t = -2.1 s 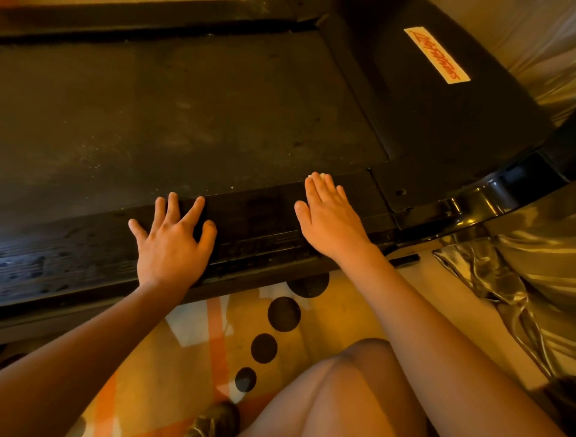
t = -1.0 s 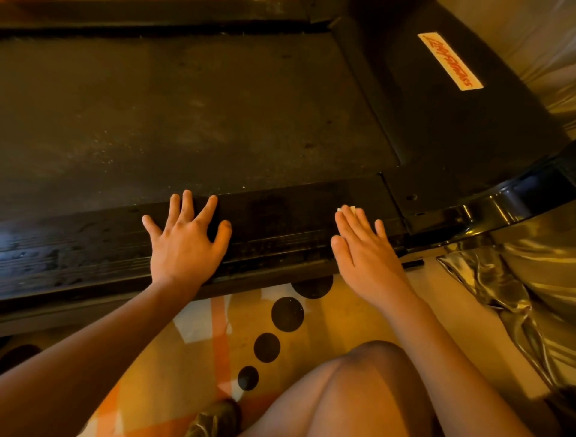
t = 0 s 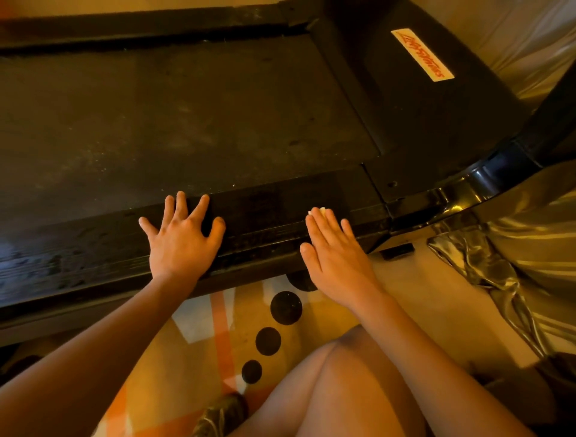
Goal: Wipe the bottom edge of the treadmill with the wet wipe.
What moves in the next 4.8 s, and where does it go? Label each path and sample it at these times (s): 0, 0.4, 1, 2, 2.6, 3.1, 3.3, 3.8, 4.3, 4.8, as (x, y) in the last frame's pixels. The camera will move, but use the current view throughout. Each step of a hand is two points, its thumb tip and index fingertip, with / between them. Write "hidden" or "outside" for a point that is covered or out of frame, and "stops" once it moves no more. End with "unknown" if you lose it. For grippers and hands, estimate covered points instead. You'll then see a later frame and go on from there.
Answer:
folded white wet wipe: (319, 211) (294, 217) (322, 172) (338, 173) (344, 176) (340, 184) (336, 211) (346, 187) (348, 185) (343, 175)
left hand: (218, 217)/(202, 193) (219, 216)/(203, 194) (218, 216)/(202, 193) (220, 217)/(203, 194) (219, 217)/(203, 194) (218, 217)/(203, 194) (218, 217)/(204, 193) (308, 207)/(294, 180) stops
right hand: (306, 239)/(309, 210) (285, 249)/(290, 216) (305, 191)/(311, 172) (320, 193)/(329, 171) (325, 195)/(333, 176) (320, 203)/(327, 184) (319, 235)/(325, 209) (329, 208)/(335, 185) (332, 206)/(338, 184) (329, 192)/(334, 174)

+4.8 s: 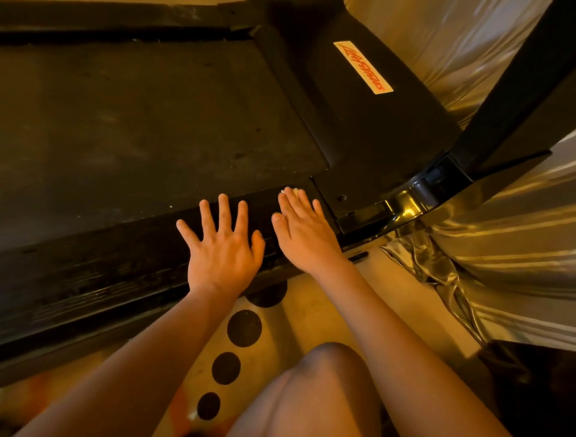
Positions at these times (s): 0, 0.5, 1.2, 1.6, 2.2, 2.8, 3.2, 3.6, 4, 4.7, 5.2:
folded white wet wipe: (291, 191) (295, 186) (309, 187) (313, 189) (336, 176) (336, 195) (327, 184) (334, 180) (328, 192) (316, 176) (273, 214)
left hand: (258, 230)/(241, 200) (258, 230)/(241, 199) (257, 230)/(240, 199) (257, 230)/(239, 199) (257, 230)/(240, 200) (257, 230)/(240, 200) (257, 231)/(240, 201) (256, 229)/(238, 199) (251, 234)/(238, 203) (204, 251)/(209, 202) (169, 249)/(172, 199)
right hand: (276, 210)/(281, 189) (278, 207)/(284, 184) (301, 214)/(305, 186) (313, 218)/(308, 191) (348, 210)/(338, 175) (329, 229)/(335, 194) (325, 211)/(330, 182) (335, 204)/(335, 178) (343, 214)/(328, 186) (327, 198)/(328, 155) (265, 218)/(272, 181)

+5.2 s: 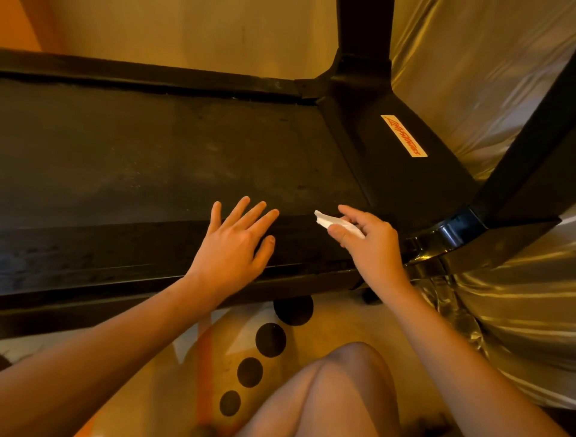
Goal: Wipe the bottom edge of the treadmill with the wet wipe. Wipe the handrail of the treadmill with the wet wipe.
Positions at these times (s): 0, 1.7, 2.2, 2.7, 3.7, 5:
folded white wet wipe: (338, 224) hidden hidden hidden outside hidden

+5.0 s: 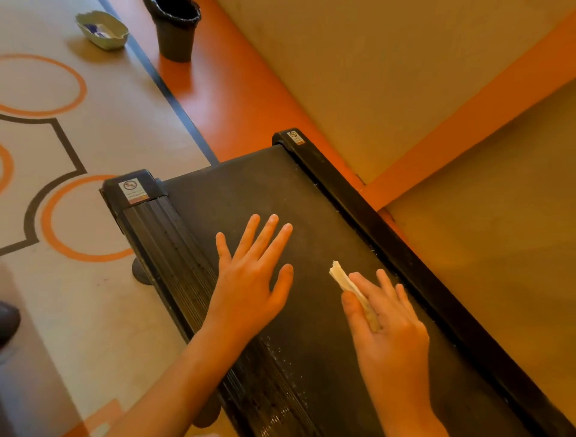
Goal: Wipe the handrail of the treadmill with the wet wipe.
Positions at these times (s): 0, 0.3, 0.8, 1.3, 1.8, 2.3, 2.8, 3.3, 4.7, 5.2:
folded white wet wipe: (353, 292) (358, 341) hidden hidden hidden hidden hidden hidden hidden hidden
left hand: (290, 260)/(286, 222) (296, 254)/(289, 210) (326, 215)/(309, 142) outside unknown
right hand: (348, 298)/(356, 273) (342, 343)/(355, 309) unknown

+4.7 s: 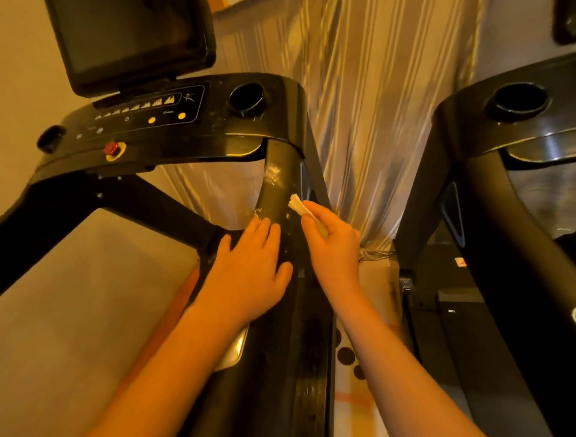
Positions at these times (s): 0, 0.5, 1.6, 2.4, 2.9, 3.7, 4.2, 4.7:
folded white wet wipe: (303, 211) (266, 165) (264, 164) (269, 160) (267, 167) (269, 173) (267, 168) (266, 162)
left hand: (292, 258)/(277, 216) (286, 252)/(273, 210) (276, 268)/(267, 236) (276, 266)/(267, 233) (282, 258)/(274, 220) (282, 250)/(277, 209) (285, 256)/(278, 216) (281, 261)/(273, 229)
right hand: (306, 212)/(305, 197) (275, 171)/(270, 157) (273, 171)/(263, 153) (273, 172)/(272, 151) (268, 182)/(269, 158) (268, 187)/(268, 164) (268, 180)/(269, 158) (264, 177)/(265, 156)

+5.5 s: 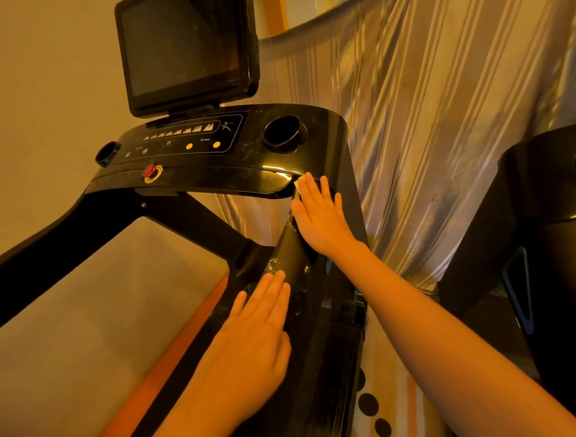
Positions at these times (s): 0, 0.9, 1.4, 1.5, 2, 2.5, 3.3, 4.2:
folded white wet wipe: (298, 186) (291, 213) (290, 204) (288, 211) (289, 222) (316, 198) (315, 198) (330, 200)
left hand: (289, 318)/(291, 269) (295, 321)/(289, 267) (295, 321)/(288, 268) (295, 322)/(288, 268) (294, 321)/(288, 268) (295, 319)/(289, 268) (297, 320)/(292, 267) (300, 330)/(297, 269)
right hand: (295, 201)/(299, 179) (291, 227)/(295, 201) (291, 218)/(294, 194) (287, 228)/(288, 203) (291, 238)/(292, 210) (305, 212)/(322, 191) (307, 212)/(320, 189) (320, 211)/(329, 198)

